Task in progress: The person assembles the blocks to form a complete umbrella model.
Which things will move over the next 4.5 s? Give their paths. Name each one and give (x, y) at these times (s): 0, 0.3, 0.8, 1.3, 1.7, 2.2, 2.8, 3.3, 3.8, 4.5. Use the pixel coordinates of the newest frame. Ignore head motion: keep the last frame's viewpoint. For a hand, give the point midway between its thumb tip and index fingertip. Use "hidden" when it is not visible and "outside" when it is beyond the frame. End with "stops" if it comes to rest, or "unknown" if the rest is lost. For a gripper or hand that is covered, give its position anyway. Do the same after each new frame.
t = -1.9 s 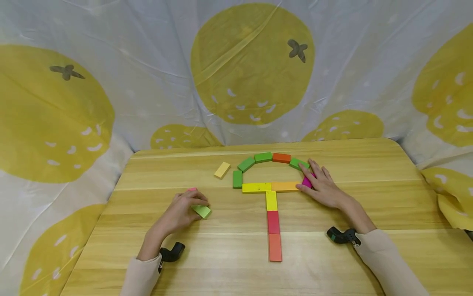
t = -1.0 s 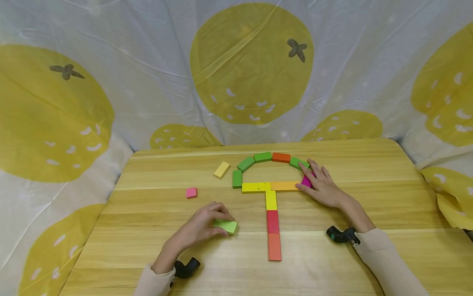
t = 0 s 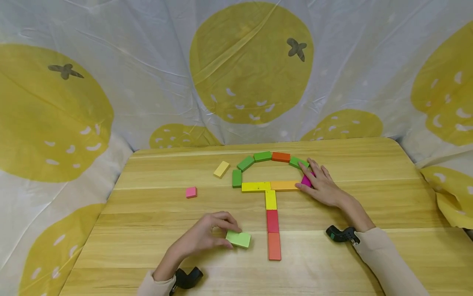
light green block: (238, 238) (250, 252) (260, 266) (263, 266) stops
pale yellow block: (221, 169) (221, 169) (221, 169) (221, 169) (221, 169) (221, 169) (221, 169) (221, 169) (222, 169) (216, 178)
left hand: (233, 242) (244, 257) (254, 271) (257, 272) (256, 268) (256, 268) (255, 264) (212, 181) (218, 170) (210, 181)

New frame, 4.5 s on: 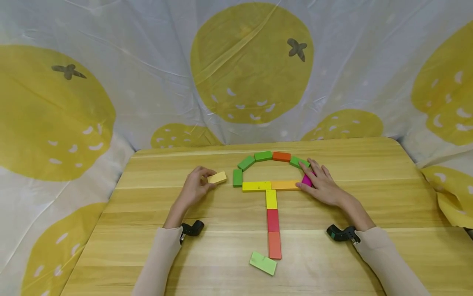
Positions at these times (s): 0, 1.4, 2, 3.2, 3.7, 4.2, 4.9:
pale yellow block: (217, 178) (241, 247) stops
small pink square block: (192, 191) (192, 191) (192, 191) (192, 191) (193, 192) (208, 204) (228, 228)
left hand: (211, 180) (237, 248) (236, 246) (186, 192) (188, 194) (203, 206) (224, 231)

